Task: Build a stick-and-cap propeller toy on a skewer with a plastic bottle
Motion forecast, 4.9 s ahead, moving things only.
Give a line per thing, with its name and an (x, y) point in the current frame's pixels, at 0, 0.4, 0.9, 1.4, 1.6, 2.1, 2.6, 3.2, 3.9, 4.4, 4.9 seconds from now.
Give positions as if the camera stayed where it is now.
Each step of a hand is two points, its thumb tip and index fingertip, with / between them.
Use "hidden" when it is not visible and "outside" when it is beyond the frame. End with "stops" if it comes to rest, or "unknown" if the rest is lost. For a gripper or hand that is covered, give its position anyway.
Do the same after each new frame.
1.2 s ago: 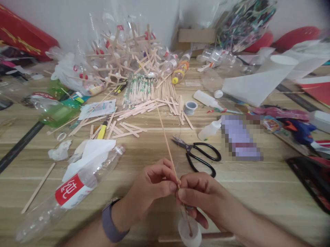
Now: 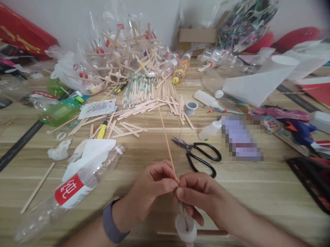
left hand: (181, 184)/(175, 187) (180, 185)/(174, 187) (180, 187)/(175, 187) (180, 187)/(176, 188) (180, 186)/(176, 188) (182, 186)/(179, 187) (180, 184)/(178, 187) (179, 187)/(178, 191) (180, 187)/(181, 190) (182, 187)/(181, 190) (177, 183)/(179, 187)

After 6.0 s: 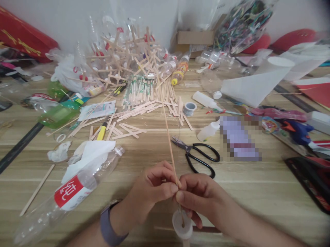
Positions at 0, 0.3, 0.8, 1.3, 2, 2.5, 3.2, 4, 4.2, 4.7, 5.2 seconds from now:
wooden skewer with white cap and stick propeller: (177, 185) (179, 179) (178, 184) (174, 182) (172, 179) (174, 177) (178, 188) (178, 186) (178, 186) (177, 189) (176, 191)
left hand: (182, 188)/(182, 191) (179, 183)/(181, 183) (181, 185)/(180, 189) (177, 183)/(175, 187) (175, 178)/(172, 181) (178, 176)/(174, 179) (181, 185)/(173, 191) (183, 187)/(172, 183) (182, 187)/(170, 179) (182, 192)/(173, 180) (179, 195)/(175, 192)
right hand: (173, 194)/(183, 206) (176, 186)/(185, 200) (175, 195)/(181, 206) (174, 188)/(179, 196) (180, 172)/(174, 176) (170, 187)/(178, 192) (177, 195)/(181, 204) (175, 197)/(180, 215) (175, 196)/(180, 213) (174, 200)/(180, 216) (174, 200)/(181, 216)

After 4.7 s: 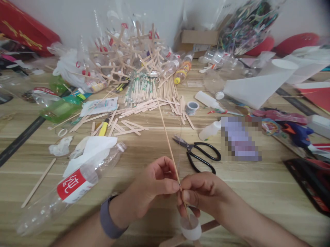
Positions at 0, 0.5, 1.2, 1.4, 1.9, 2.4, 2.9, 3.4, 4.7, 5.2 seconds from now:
wooden skewer with white cap and stick propeller: (180, 185) (179, 187) (180, 189) (179, 188) (179, 189) (180, 191) stops
left hand: (184, 188)/(175, 176) (182, 191)/(178, 187) (183, 195)/(180, 187) (182, 194)/(179, 186) (183, 192)/(178, 185) (184, 193)/(172, 178) (185, 196)/(171, 179) (186, 195)/(171, 179) (184, 198)/(171, 181) (185, 198)/(172, 182)
right hand: (177, 195)/(182, 211) (177, 195)/(182, 212) (179, 196)/(182, 213) (179, 196)/(181, 213) (177, 196)/(181, 212) (178, 198)/(181, 216) (179, 200)/(182, 219) (180, 201)/(181, 218) (178, 202)/(180, 218) (181, 202)/(183, 220)

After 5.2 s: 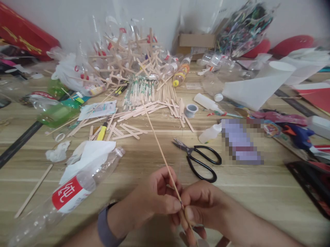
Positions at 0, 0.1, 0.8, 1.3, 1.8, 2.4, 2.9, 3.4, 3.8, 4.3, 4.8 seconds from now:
left hand: (185, 207)/(172, 188) (186, 210)/(172, 189) (185, 207)/(172, 187) (185, 204)/(173, 188) (185, 203)/(173, 187) (183, 203)/(174, 187) (184, 202)/(174, 187) (183, 198)/(180, 193) (182, 198)/(180, 198) (183, 199)/(178, 199) (185, 198)/(178, 198)
right hand: (181, 212)/(184, 231) (181, 213)/(184, 230) (182, 212)/(185, 228) (181, 207)/(184, 225) (179, 209)/(182, 223) (179, 208)/(183, 226) (180, 207)/(181, 223) (179, 204)/(179, 221) (180, 204)/(179, 222) stops

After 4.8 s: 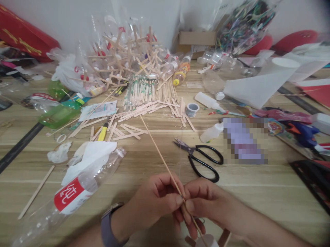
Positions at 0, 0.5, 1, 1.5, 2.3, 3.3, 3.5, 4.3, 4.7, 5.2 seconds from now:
left hand: (188, 199)/(180, 199) (188, 198)/(181, 199) (187, 197)/(181, 199) (187, 199)/(181, 200) (188, 198)/(182, 201) (186, 195)/(180, 195) (187, 195)/(180, 196) (188, 200)/(174, 188) stops
right hand: (181, 206)/(185, 224) (180, 204)/(187, 223) (180, 203)/(188, 225) (181, 204)/(189, 227) (181, 206)/(189, 228) (182, 200)/(189, 225) (183, 199)/(190, 223) (184, 205)/(192, 227) (184, 205)/(190, 225) (183, 204)/(189, 225)

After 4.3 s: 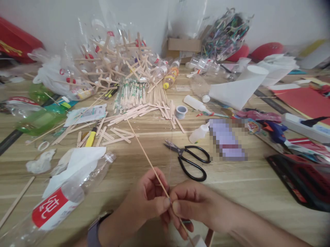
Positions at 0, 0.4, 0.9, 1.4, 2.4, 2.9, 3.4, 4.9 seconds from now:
left hand: (174, 200)/(163, 190) (174, 201)/(164, 190) (174, 200)/(162, 190) (174, 200)/(162, 190) (174, 199)/(163, 189) (171, 195)/(161, 187) (173, 195)/(163, 189) (170, 196)/(165, 199)
right hand: (170, 206)/(179, 227) (169, 206)/(176, 225) (169, 204)/(176, 225) (169, 205)/(177, 226) (170, 203)/(178, 226) (173, 201)/(179, 223) (171, 202)/(177, 224) (168, 201)/(172, 226)

